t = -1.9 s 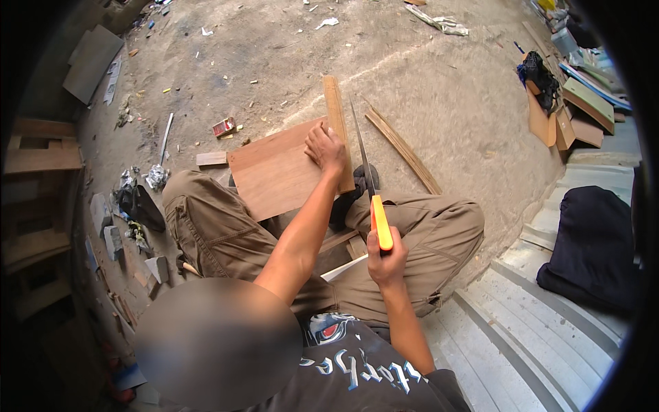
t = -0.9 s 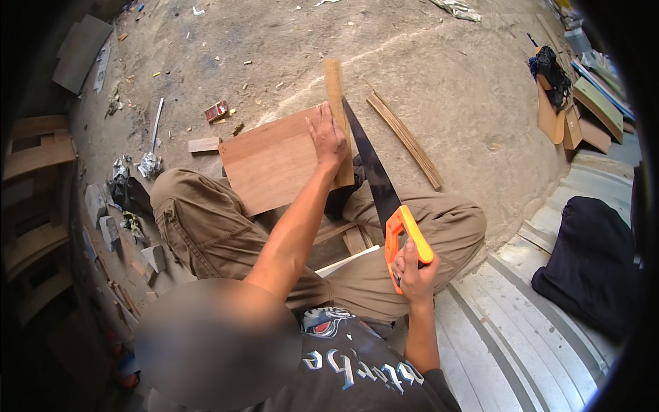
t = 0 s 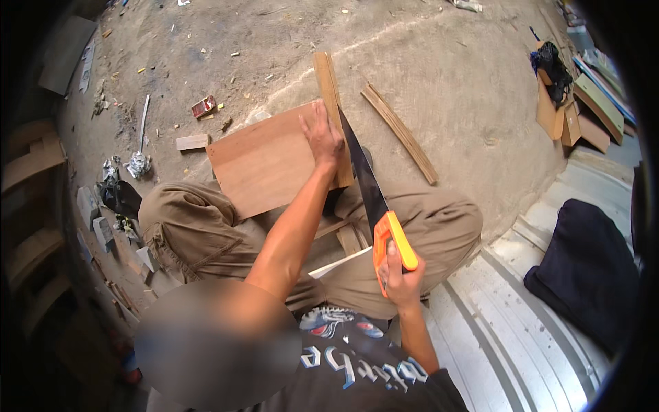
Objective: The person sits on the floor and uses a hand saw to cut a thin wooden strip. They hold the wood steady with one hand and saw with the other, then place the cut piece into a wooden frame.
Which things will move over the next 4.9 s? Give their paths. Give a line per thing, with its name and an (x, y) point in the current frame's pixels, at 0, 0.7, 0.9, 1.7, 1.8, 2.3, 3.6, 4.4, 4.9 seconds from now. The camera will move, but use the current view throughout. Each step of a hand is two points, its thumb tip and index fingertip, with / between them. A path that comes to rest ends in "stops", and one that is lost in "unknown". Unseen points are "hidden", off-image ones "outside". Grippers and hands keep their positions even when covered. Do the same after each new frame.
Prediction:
hand saw with orange handle: (376, 200) (371, 154) (348, 158) (341, 157) (344, 154) (354, 162) (358, 200) (342, 153) (353, 214)
thin wooden strip: (334, 119) (338, 120) (322, 122) (328, 125) (327, 125) (332, 127) stops
left hand: (330, 121)/(321, 100) (333, 119)/(325, 99) (320, 124)/(310, 106) (300, 75)/(301, 86) (300, 76)/(302, 88) (302, 74)/(307, 88) (308, 73)/(312, 91) (314, 74)/(314, 91) (314, 72)/(315, 89)
right hand: (390, 237)/(380, 242) (386, 175)/(380, 188) (346, 181)/(349, 189) (339, 195)/(347, 189) (342, 194)/(352, 180) (352, 195)/(358, 195) (355, 226)/(356, 224) (342, 198)/(345, 201) (351, 254)/(355, 255)

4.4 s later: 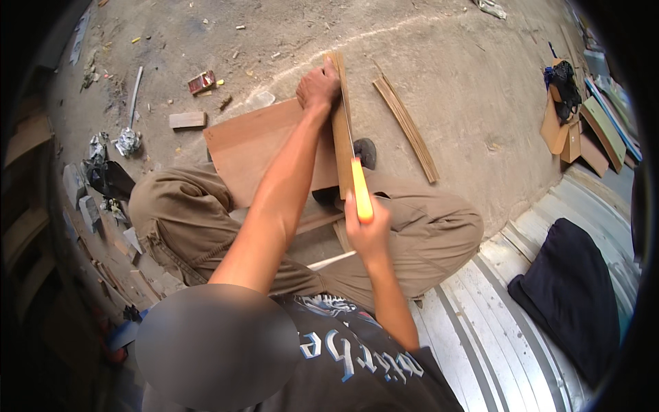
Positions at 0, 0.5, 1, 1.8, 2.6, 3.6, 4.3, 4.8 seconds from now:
hand saw with orange handle: (354, 154) (362, 222) (366, 230) (361, 205) (363, 141) (369, 131) (328, 111) (383, 95)
thin wooden strip: (342, 125) (341, 121) (343, 126) (341, 123) (346, 126) (325, 209) (255, 188) (276, 181)
wooden stool frame with plywood top: (270, 150) (270, 150) (270, 150) (270, 150) (270, 150) (270, 150) (278, 144) (279, 141)
left hand: (329, 60)/(325, 77) (330, 58)/(327, 75) (328, 60)/(325, 73) (327, 58)/(325, 73) (335, 61)/(333, 74) (324, 136)/(333, 142) (189, 156)/(215, 145) (209, 158)/(227, 149)
right hand: (350, 202)/(352, 204) (356, 261)/(359, 261) (357, 256)/(358, 258) (353, 239)/(355, 245) (356, 181)/(356, 188) (350, 147)/(356, 135) (331, 130)/(348, 121) (365, 127)/(382, 122)

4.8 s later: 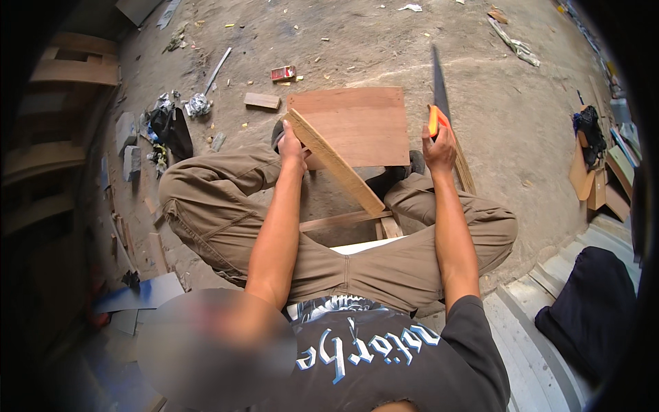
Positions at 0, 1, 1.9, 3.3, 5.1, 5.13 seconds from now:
hand saw with orange handle: (440, 99) (429, 118) stops
thin wooden strip: (336, 163) (392, 98) (422, 95) (344, 165) (345, 159) (345, 159)
wooden stool frame with plywood top: (348, 127) (341, 128) (342, 138) (331, 151) stops
left hand: (284, 120)/(298, 124) (283, 133)/(282, 139) (282, 113)/(287, 117) (307, 190)/(311, 194) (302, 199)/(308, 201) (301, 199)/(307, 201)
right hand: (422, 128)/(435, 130) (389, 133)/(408, 125) (412, 95)/(419, 102) (335, 174)/(338, 172) (338, 164)/(345, 152) (337, 164)/(345, 152)

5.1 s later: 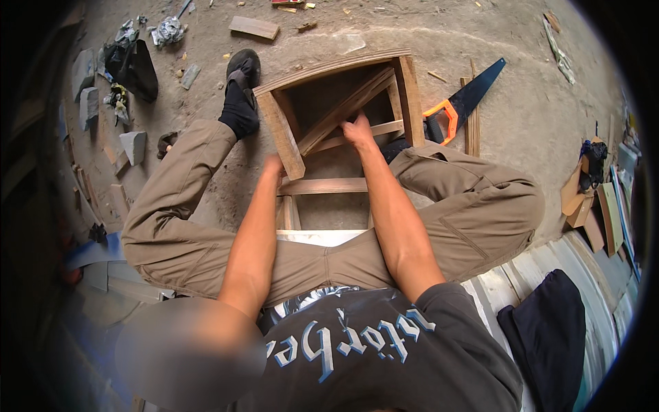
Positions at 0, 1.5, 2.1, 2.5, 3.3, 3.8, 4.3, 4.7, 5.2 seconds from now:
thin wooden strip: (346, 111) (342, 109) (341, 108) (343, 108) (346, 107) (348, 108) (342, 106) (348, 108) (329, 110)
left hand: (287, 150)/(294, 153) (282, 147)/(291, 147) (283, 146)/(286, 142) (299, 149)/(291, 148) (299, 145)/(296, 148) (275, 127)/(279, 131) (304, 104)/(292, 96) (344, 123)/(340, 93) (325, 110)/(314, 86)

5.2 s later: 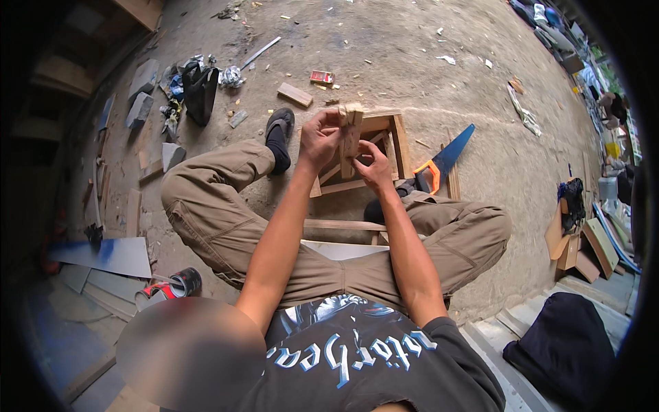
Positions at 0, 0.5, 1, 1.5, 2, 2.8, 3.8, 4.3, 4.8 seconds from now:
thin wooden strip: (350, 139) (337, 167) (343, 181) (352, 126) (354, 124) (357, 126) (350, 156) (393, 159) (397, 153)
left hand: (351, 128)/(346, 115) (319, 111)/(322, 111) (326, 114)/(331, 118) (347, 129)/(347, 106) (348, 128)/(348, 106) (352, 137)/(350, 114) (345, 111)/(341, 107) (398, 139)/(392, 132) (399, 151)/(396, 136)
right hand: (352, 158)/(356, 143) (344, 136)/(338, 133) (345, 136)/(340, 137) (359, 132)/(361, 112) (361, 132)/(364, 111) (366, 135)/(366, 115) (377, 142)/(370, 146) (413, 186)/(431, 184) (411, 183)/(418, 185)

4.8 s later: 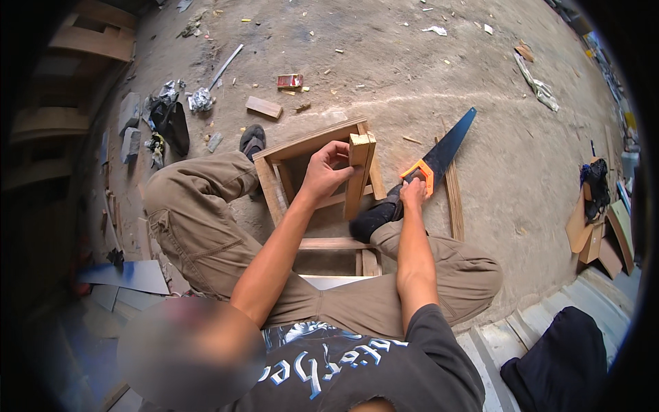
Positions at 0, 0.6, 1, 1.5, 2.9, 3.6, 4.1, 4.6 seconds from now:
hand saw with orange handle: (438, 160) (466, 121) (341, 131) (349, 117) (308, 145) (375, 118) (385, 145) (384, 146)
thin wooden strip: (358, 173) (323, 150) (316, 182) (316, 185) (270, 172) (257, 160) (260, 164) (260, 174)
wooden stool frame with plywood top: (317, 173) (317, 173) (317, 173) (317, 173) (315, 178) (317, 153) (317, 135) (314, 152)
left hand: (360, 170)/(355, 152) (308, 132)/(307, 113) (324, 157)/(328, 138) (316, 170)/(321, 165) (276, 161)/(261, 157) (261, 151)/(259, 146) (266, 159)/(260, 151) (265, 157)/(254, 154)
right hand: (404, 182)/(413, 183) (455, 134)/(445, 143) (351, 159)/(359, 138) (340, 119)/(349, 112) (327, 165)/(334, 167) (377, 133)/(383, 137) (385, 160)/(387, 155) (388, 159)/(390, 145)

